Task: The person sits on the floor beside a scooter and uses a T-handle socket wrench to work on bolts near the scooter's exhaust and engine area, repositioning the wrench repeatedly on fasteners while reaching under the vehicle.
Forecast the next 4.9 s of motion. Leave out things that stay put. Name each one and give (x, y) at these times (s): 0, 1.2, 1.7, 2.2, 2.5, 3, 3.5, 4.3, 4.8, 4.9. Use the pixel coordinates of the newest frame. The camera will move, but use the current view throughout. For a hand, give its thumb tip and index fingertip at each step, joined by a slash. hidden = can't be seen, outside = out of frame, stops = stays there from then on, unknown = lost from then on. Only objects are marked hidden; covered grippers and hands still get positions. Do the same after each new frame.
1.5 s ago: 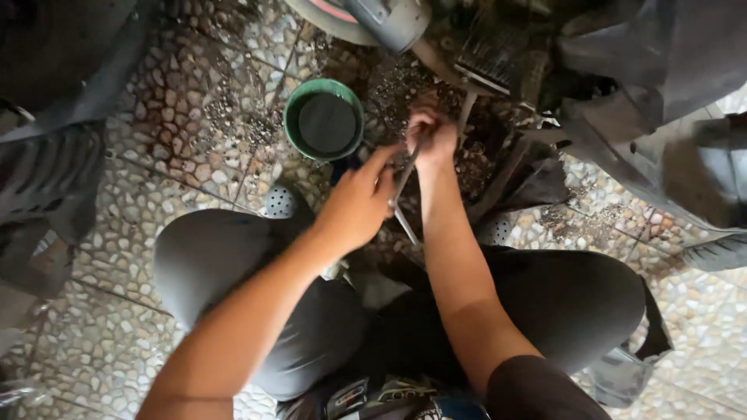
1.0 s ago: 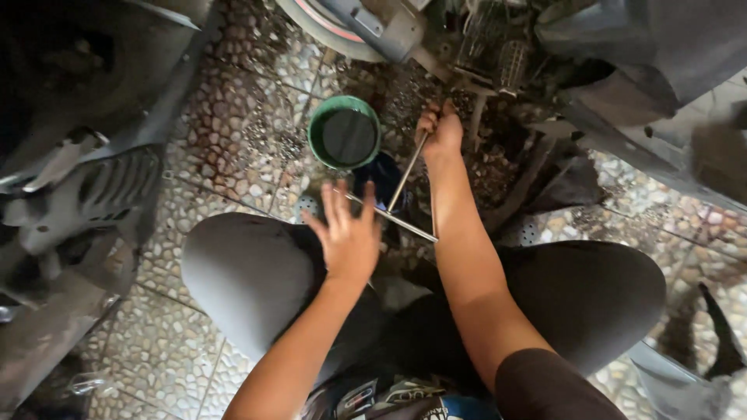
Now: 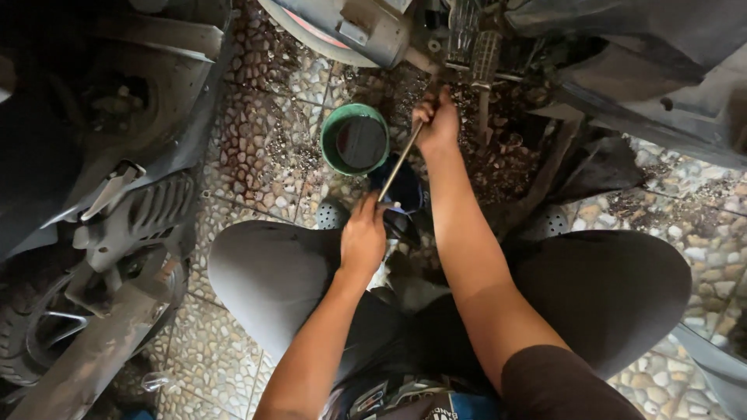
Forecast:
metal T-handle socket wrench: (402, 161) (402, 171) (417, 156) (404, 163) (420, 165) (397, 161) (401, 175) (428, 169) (441, 174) (437, 177)
left hand: (380, 209)/(378, 195) (366, 199)/(358, 186) (435, 204)/(434, 184) (376, 195)/(319, 175) (424, 212)/(397, 194) (406, 190)/(361, 167) (365, 196)/(410, 219) (425, 208)/(421, 203) (402, 194)/(411, 173) (408, 140)/(416, 132)
right hand: (446, 87)/(434, 90) (443, 87)/(440, 103) (443, 87)/(443, 102) (441, 86)/(440, 96) (447, 90)/(441, 92) (429, 94)/(418, 79) (432, 101)/(424, 94) (455, 186)/(450, 183) (444, 219)/(433, 218) (445, 221)/(429, 221)

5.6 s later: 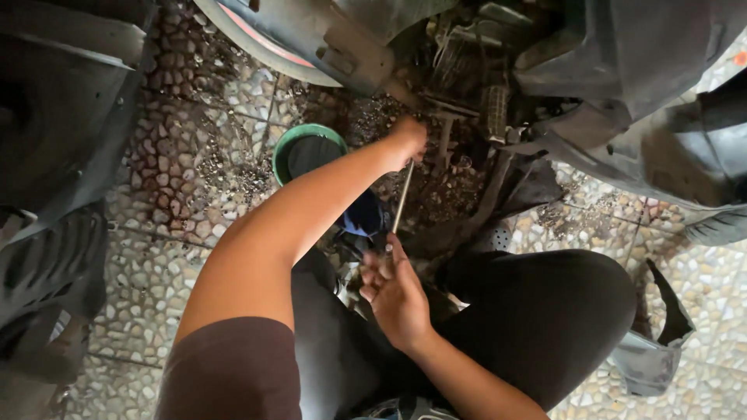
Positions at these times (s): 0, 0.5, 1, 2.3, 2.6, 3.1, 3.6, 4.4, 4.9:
metal T-handle socket wrench: (404, 196) (405, 199) (419, 200) (427, 202) (410, 198) (410, 196) (422, 197) (414, 193) (426, 193)
left hand: (426, 131)/(425, 137) (426, 124)/(431, 131) (438, 129)/(445, 131) (446, 126)/(450, 133) (451, 122)/(450, 134) (439, 120)/(442, 133) (444, 119)/(448, 131) (450, 120)/(457, 125) (452, 119)/(459, 126)
right hand: (403, 260)/(388, 235) (392, 259)/(389, 261) (371, 269)/(376, 237) (444, 260)/(441, 251) (373, 270)/(371, 244) (404, 273)/(402, 267) (423, 251)/(412, 246) (390, 260)/(380, 234) (402, 260)/(399, 254)

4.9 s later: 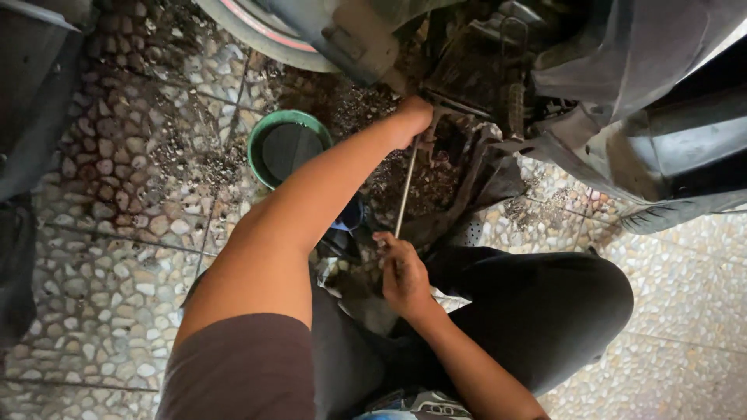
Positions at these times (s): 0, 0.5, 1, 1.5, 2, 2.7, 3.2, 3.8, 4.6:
metal T-handle socket wrench: (407, 187) (432, 190) (480, 217) (535, 244) (520, 234) (511, 230) (518, 230) stops
left hand: (430, 109)/(436, 117) (419, 110)/(423, 111) (421, 103)/(418, 103) (380, 97)/(382, 103) (391, 98)/(394, 107) (403, 105)/(411, 112) (405, 104)/(411, 107) (401, 107)/(405, 106) (406, 105)/(412, 105)
right hand: (388, 257)/(387, 253) (441, 265)/(434, 237) (501, 247)/(474, 210) (494, 272)/(465, 247) (479, 252)/(457, 230) (475, 246)/(446, 224) (476, 241)/(449, 221) stops

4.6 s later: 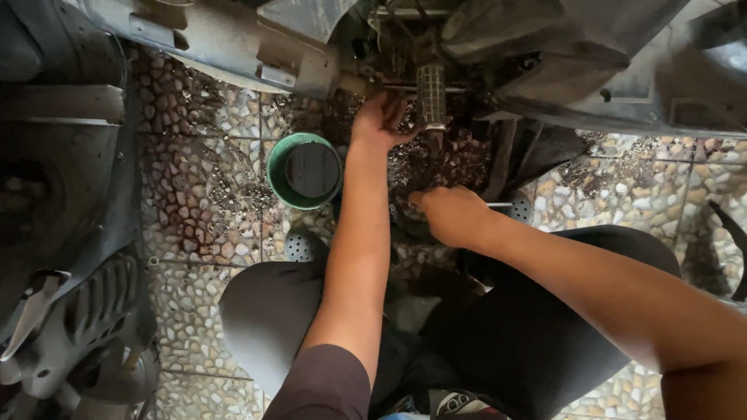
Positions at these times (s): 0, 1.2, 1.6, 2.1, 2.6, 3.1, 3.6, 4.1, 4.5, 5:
left hand: (382, 94)/(389, 91) (399, 95)/(394, 89) (398, 96)/(393, 90) (394, 100)/(399, 104) (391, 101)/(388, 114) (395, 95)/(401, 98) (395, 97)/(396, 105) (396, 99)/(395, 108) (397, 98)/(396, 105) (402, 101)/(406, 105)

